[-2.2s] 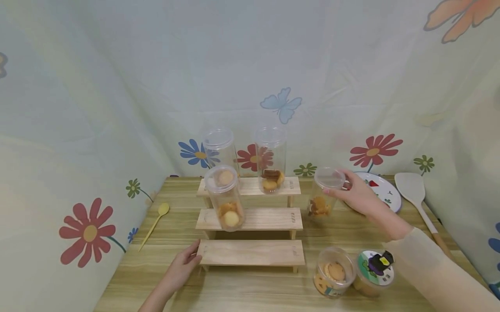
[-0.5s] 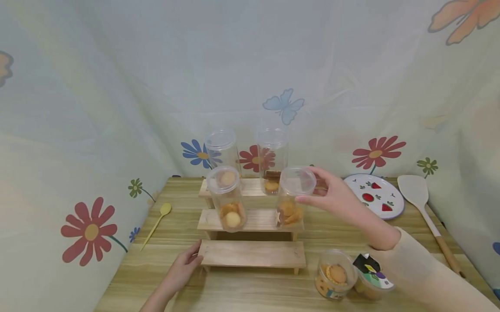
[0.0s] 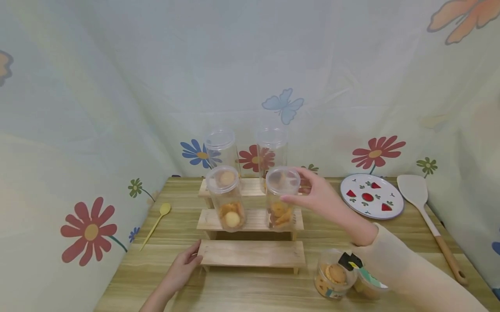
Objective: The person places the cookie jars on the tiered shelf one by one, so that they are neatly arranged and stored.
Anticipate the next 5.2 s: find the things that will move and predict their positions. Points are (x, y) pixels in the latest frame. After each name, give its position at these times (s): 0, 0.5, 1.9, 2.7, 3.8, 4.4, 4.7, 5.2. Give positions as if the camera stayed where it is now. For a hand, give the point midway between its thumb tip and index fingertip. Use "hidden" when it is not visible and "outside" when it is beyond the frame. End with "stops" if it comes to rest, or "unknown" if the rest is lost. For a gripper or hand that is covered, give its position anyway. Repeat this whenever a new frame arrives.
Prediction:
short clear jar of round biscuits: (334, 275) (334, 275) (334, 275) (334, 275) (333, 271) (337, 258) (334, 257) (315, 256)
right hand: (279, 182) (273, 180) (308, 218) (323, 254) (324, 261) (330, 247) (327, 245) (309, 246)

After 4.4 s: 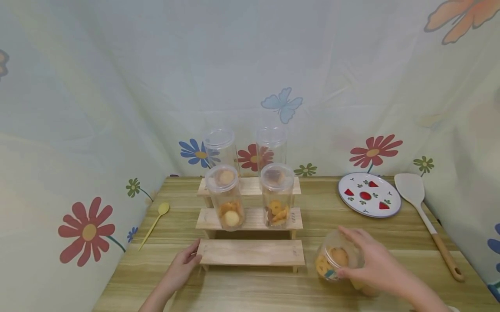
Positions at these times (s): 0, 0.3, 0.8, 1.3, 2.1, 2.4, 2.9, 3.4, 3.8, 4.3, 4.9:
short clear jar of round biscuits: (337, 257) (333, 255) (314, 254) (296, 256) (258, 253) (251, 252) (239, 250) (234, 249) (234, 249) (230, 249) (229, 251)
right hand: (329, 246) (326, 244) (308, 245) (290, 249) (253, 243) (244, 245) (231, 245) (226, 243) (225, 243) stops

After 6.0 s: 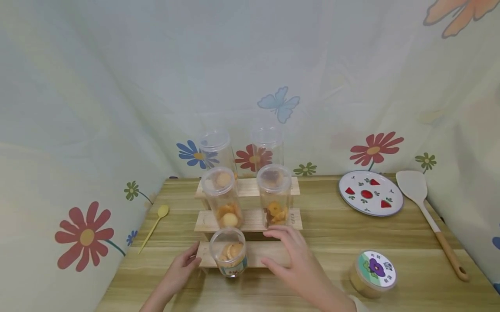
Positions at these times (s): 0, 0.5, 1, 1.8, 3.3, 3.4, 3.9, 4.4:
short cookie jar with purple flower lid: (373, 274) (373, 274) (373, 274) (373, 273) (332, 257) (326, 255) (304, 256) (290, 253)
right hand: (258, 244) (307, 238) (346, 241) (362, 263) (322, 246) (316, 245) (294, 247) (281, 245)

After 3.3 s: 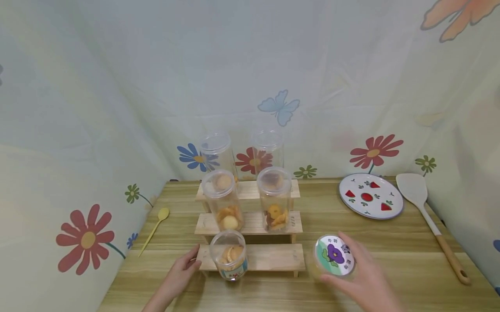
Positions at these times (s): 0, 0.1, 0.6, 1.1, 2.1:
short cookie jar with purple flower lid: (332, 259) (326, 258) (304, 258) (290, 255) (278, 254)
right hand: (322, 249) (316, 248) (294, 250) (281, 248) (270, 247)

